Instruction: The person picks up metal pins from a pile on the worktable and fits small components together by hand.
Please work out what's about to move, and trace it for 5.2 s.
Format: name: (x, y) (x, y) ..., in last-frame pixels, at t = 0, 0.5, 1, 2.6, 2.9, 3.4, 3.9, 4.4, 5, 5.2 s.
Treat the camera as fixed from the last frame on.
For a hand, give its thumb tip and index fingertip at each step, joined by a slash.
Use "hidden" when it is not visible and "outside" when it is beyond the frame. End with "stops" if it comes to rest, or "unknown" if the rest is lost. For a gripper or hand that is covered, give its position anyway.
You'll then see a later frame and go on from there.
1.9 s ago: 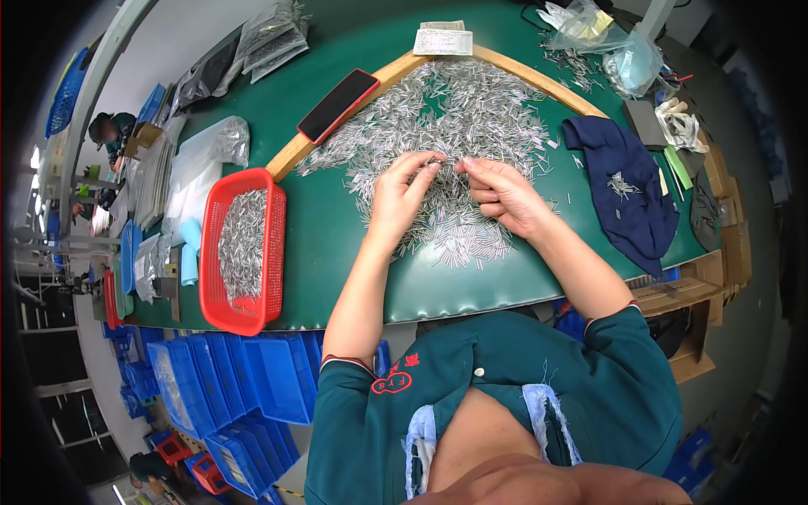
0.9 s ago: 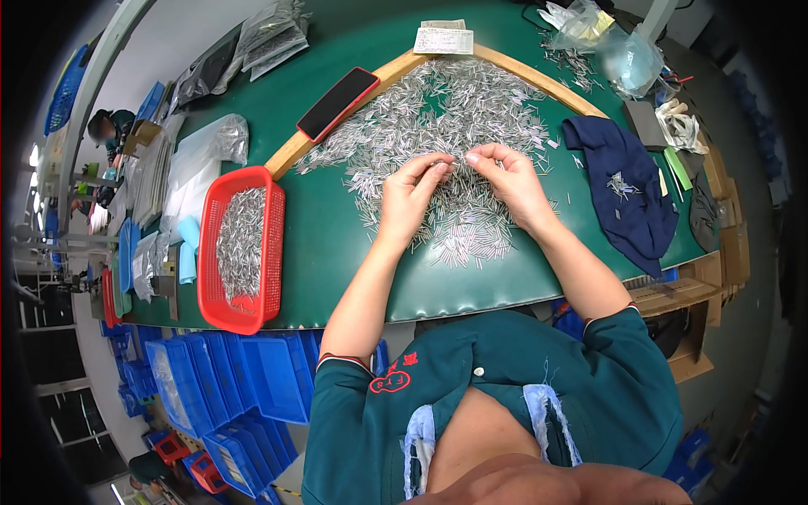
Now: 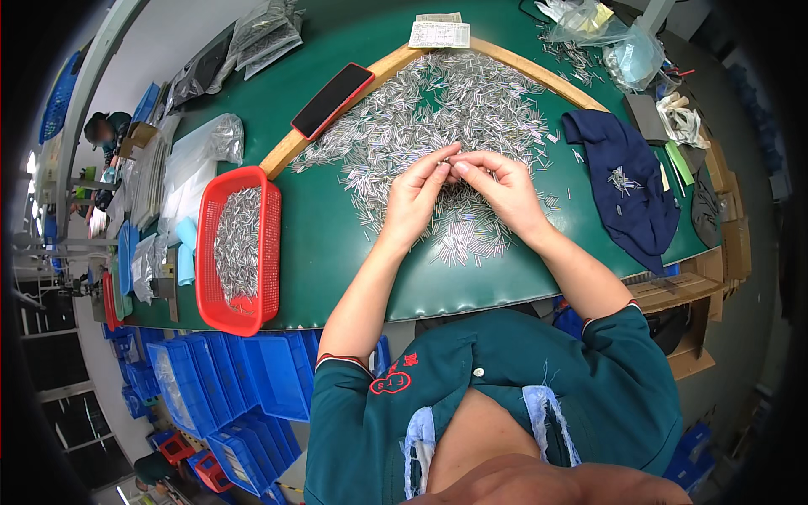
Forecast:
small bunch of silver metal pins: (451, 164) (456, 171) (458, 169) (435, 156) (448, 167) stops
left hand: (448, 167)/(455, 146) (461, 182)/(460, 152) (467, 186)/(458, 157) (434, 168)/(432, 155) (448, 174)/(445, 162) (447, 169)/(451, 155) stops
right hand: (463, 169)/(452, 163) (463, 161)/(463, 174) (465, 163)/(460, 176) (470, 152)/(459, 162) (456, 163)/(452, 169) (462, 163)/(454, 163) (458, 171)/(455, 162) stops

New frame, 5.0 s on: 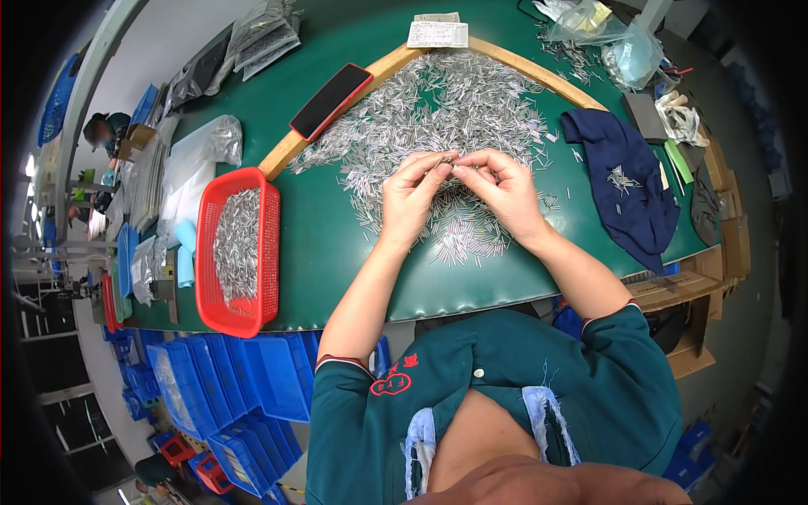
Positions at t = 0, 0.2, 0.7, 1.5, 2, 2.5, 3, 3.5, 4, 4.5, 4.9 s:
small bunch of silver metal pins: (449, 163) (449, 163) (452, 164) (458, 167) (466, 176) (455, 172) (451, 164) (458, 169) stops
left hand: (449, 168)/(452, 154) (447, 168)/(451, 155) (452, 171)/(454, 155) (457, 177)/(460, 155) (461, 184)/(466, 167) (455, 179)/(460, 162) (445, 170)/(447, 152) (461, 181)/(454, 158) stops
right hand: (460, 175)/(459, 166) (461, 173)/(459, 165) (459, 172)/(460, 167) (464, 169)/(464, 167) (469, 185)/(477, 179) (490, 157)/(489, 156) (476, 154)/(469, 161) (464, 159)/(454, 170) (467, 159)/(465, 172) stops

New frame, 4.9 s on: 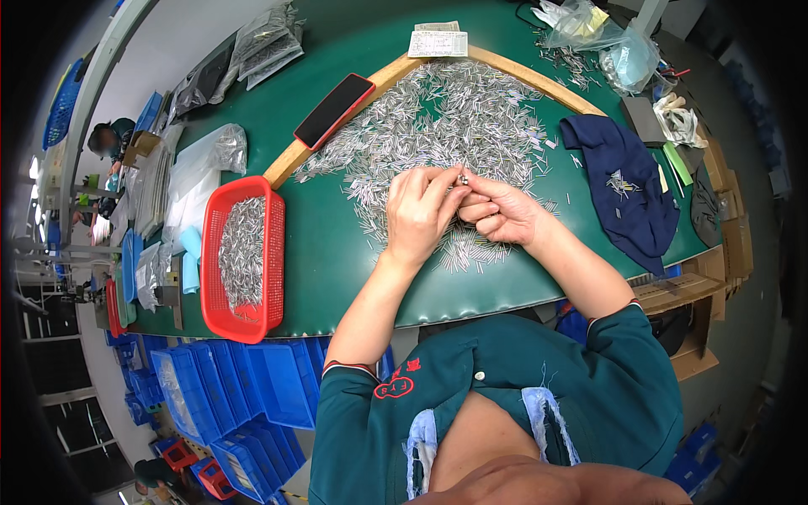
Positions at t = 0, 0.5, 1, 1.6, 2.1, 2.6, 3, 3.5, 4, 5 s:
small bunch of silver metal pins: (463, 179) (466, 181) (455, 173) (444, 163) (450, 173) (455, 172) (454, 170) (459, 171) (465, 168) (450, 177)
left hand: (461, 191)/(458, 170) (463, 192)/(458, 169) (448, 207)/(421, 161) (438, 172)/(440, 164) (448, 178)/(451, 160) (453, 178)/(455, 158) (451, 179)/(454, 158) (452, 185)/(458, 159) (449, 180)/(439, 147) (459, 192)/(444, 141)
right hand: (467, 169)/(468, 185) (468, 170)/(466, 184) (502, 133)/(509, 164) (469, 160)/(462, 172) (459, 170)/(455, 172) (470, 165)/(456, 171) (464, 169)/(455, 170) (458, 176)/(456, 173) (475, 158)/(467, 173) (460, 170)/(462, 186)

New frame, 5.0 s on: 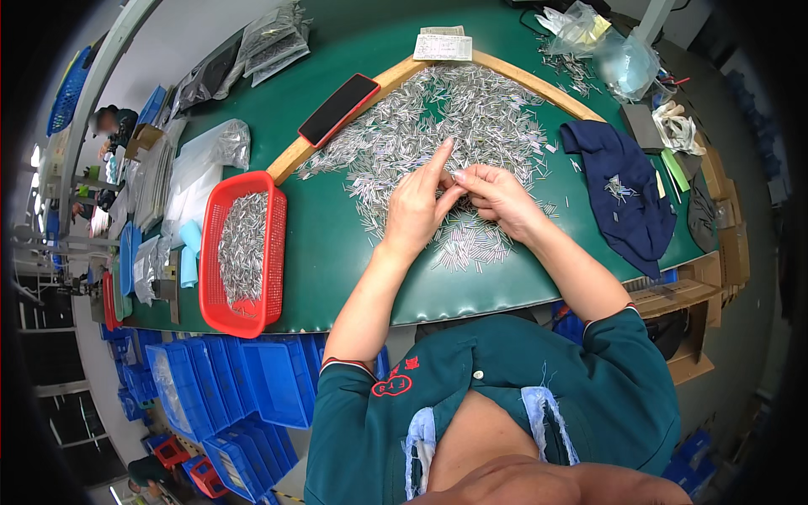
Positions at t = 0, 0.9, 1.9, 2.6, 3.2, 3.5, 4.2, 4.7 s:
small bunch of silver metal pins: (453, 177) (443, 169) (452, 171) (426, 164) (447, 169) (453, 170) (463, 170) (487, 181)
left hand: (462, 192)/(449, 141) (440, 180)/(440, 168) (452, 179)/(453, 162) (419, 159)/(439, 163) (443, 171)/(452, 163) (446, 175)/(453, 164) (442, 170)/(450, 154) (438, 168)/(449, 156)
right hand: (463, 171)/(464, 186) (477, 160)/(468, 171) (465, 174)/(456, 176) (483, 149)/(454, 168) (469, 166)/(458, 178) (465, 171)/(458, 178) (473, 162)/(469, 174) (482, 153)/(477, 175)

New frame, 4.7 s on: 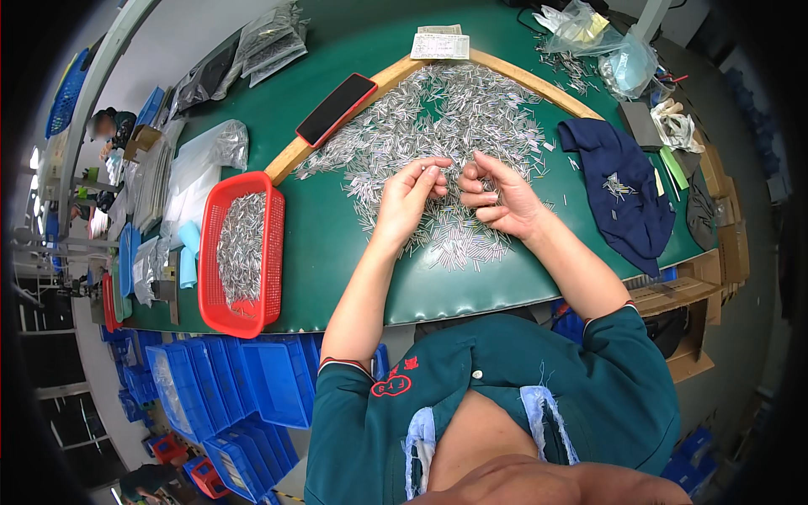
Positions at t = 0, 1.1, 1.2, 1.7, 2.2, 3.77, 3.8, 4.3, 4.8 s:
small bunch of silver metal pins: (484, 181) (454, 175) (453, 175) (457, 180) (481, 181) (446, 171) (445, 170) (446, 168) (455, 176)
left hand: (434, 168)/(445, 156) (452, 185)/(456, 157) (452, 184)/(455, 157) (464, 196)/(446, 144) (447, 196)/(442, 179) (440, 175)/(446, 166) (439, 174)/(446, 165) (441, 177)/(445, 165) (452, 185)/(454, 167)
right hand: (479, 152)/(473, 174) (463, 169)/(451, 177) (461, 173)/(450, 178) (464, 165)/(461, 174) (478, 152)/(475, 162) (482, 152)/(474, 161) (481, 154)/(472, 162) (465, 169)/(453, 174) (463, 169)/(457, 176)

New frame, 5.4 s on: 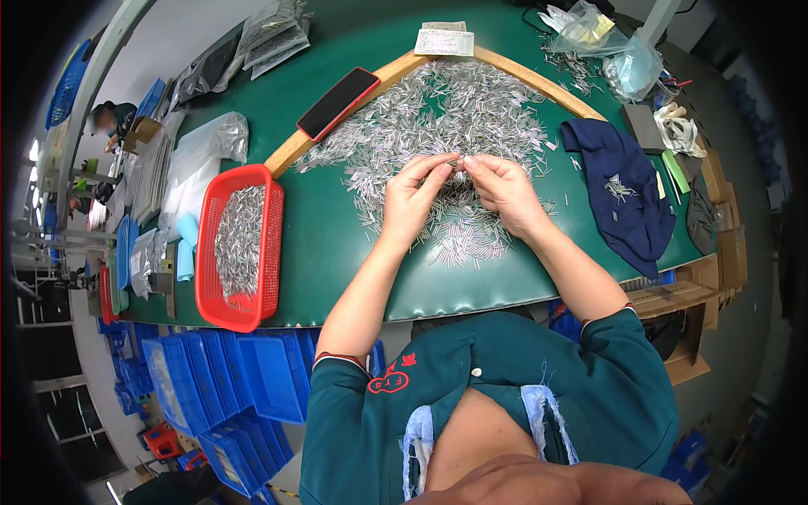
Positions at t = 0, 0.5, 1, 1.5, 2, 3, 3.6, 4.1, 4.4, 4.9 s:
small bunch of silver metal pins: (458, 162) (458, 165) (454, 164) (452, 162) (438, 157) (453, 165) (453, 167) (463, 168) (474, 163) (476, 164)
left hand: (449, 169)/(454, 155) (451, 172)/(456, 157) (447, 172)/(449, 161) (441, 169)/(442, 159) (431, 161)/(433, 155) (444, 169)/(449, 158) (449, 171)/(454, 158) (456, 180)/(457, 163) (426, 158)/(433, 151) (420, 155)/(428, 141)
right hand: (469, 163)/(457, 170) (470, 164)/(460, 172) (466, 167)/(460, 166) (468, 164)/(464, 163) (467, 163)/(463, 165) (464, 172)/(458, 169) (466, 172)/(456, 166) (471, 159)/(465, 173) (478, 155)/(474, 167) (480, 156)/(477, 166)

